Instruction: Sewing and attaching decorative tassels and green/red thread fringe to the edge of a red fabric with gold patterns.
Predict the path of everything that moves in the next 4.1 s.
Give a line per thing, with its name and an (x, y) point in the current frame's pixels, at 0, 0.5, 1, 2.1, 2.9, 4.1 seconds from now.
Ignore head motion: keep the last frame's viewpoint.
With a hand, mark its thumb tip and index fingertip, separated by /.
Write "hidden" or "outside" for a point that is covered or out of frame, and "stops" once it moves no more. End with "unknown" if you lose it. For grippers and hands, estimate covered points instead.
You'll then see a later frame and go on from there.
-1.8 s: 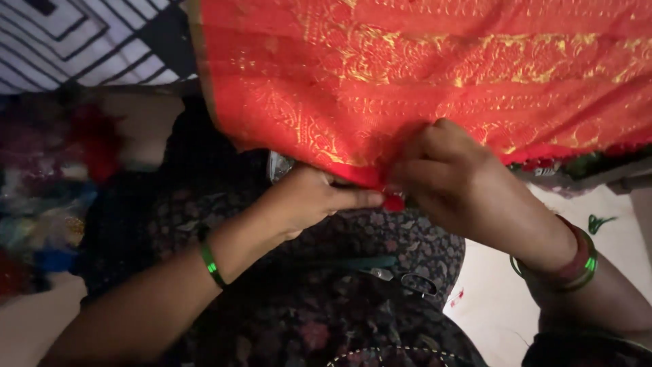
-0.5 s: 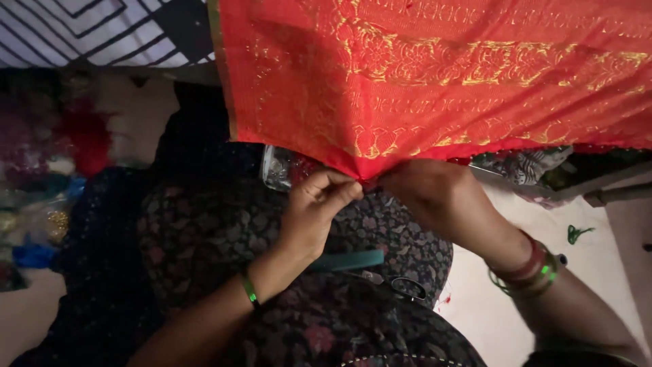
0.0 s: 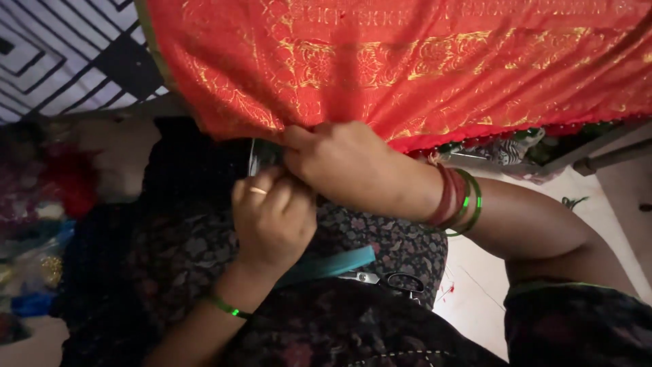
red fabric with gold patterns: (387, 69) (337, 80) (368, 75) (337, 88) (337, 86) (332, 95)
sewing needle: hidden (324, 185) hidden (309, 181) hidden (327, 194)
left hand: (312, 189)/(305, 189) (309, 192)/(307, 188) (315, 183)/(306, 187) (307, 187)/(300, 181) (331, 200)/(326, 191) (327, 208)/(322, 202)
right hand: (308, 166)/(302, 160) (360, 196)/(345, 184) (317, 164)/(307, 154) (328, 182)/(328, 181) (362, 205)/(342, 184) (337, 174)/(338, 164)

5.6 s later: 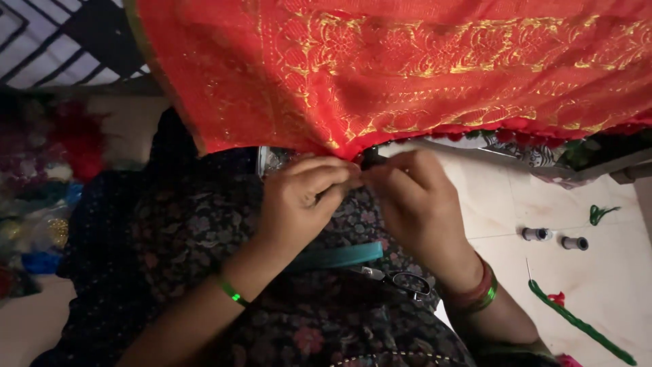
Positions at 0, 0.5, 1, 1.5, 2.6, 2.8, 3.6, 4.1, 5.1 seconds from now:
red fabric with gold patterns: (377, 71) (389, 73) (389, 72) (387, 73) (393, 68) (394, 62) (432, 72) (418, 65) (417, 52)
black-handled scissors: (392, 279) (392, 279) (392, 279) (392, 279) (392, 279) (392, 279) (436, 300) (409, 218) (437, 218)
sewing needle: hidden hidden (355, 184) (351, 186) hidden hidden (358, 143) (336, 154) hidden
left hand: (349, 176)/(354, 169) (341, 176)/(338, 179) (349, 185)/(345, 184) (349, 194)/(344, 188) (344, 185)/(344, 179) (336, 177)/(336, 171) (351, 153)/(347, 153) (328, 155)/(324, 158) (291, 116)/(292, 102)
right hand: (374, 183)/(369, 172) (361, 180)/(352, 163) (378, 190)/(388, 174) (410, 186)/(420, 177) (361, 211)/(360, 205) (388, 249)/(386, 239) (448, 336)/(444, 323) (436, 280)/(438, 273) (447, 272)/(462, 261)

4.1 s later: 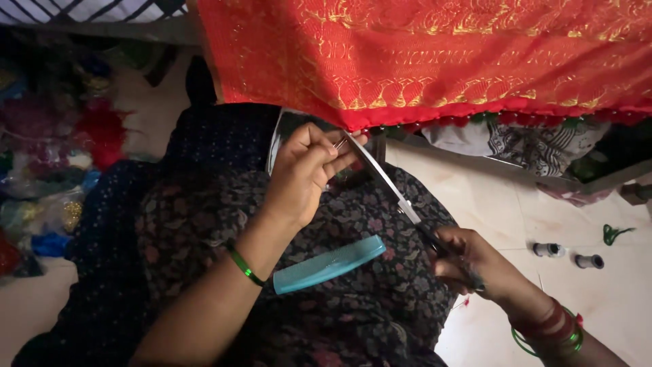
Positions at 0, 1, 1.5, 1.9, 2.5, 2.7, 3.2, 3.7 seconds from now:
red fabric with gold patterns: (418, 56) (417, 46) (403, 51) (398, 50) (401, 46) (400, 45) (420, 42) (427, 43)
black-handled scissors: (410, 212) (433, 214) (408, 185) (411, 179) (402, 189) (390, 179) (435, 190) (445, 176)
sewing needle: (338, 144) hidden hidden hidden (262, 128) (260, 128) hidden hidden
left hand: (331, 145)/(327, 147) (296, 108)/(297, 95) (286, 111)/(311, 99) (319, 123)/(324, 111) (316, 132)/(317, 133) (315, 134)/(315, 134) (345, 119)/(343, 101) (352, 135)/(359, 136)
right hand: (435, 272)/(438, 267) (447, 267)/(462, 257) (420, 227)/(449, 205) (430, 231)/(452, 215) (437, 241)/(454, 222) (429, 234)/(447, 209) (471, 241)/(490, 207) (469, 225)/(487, 188)

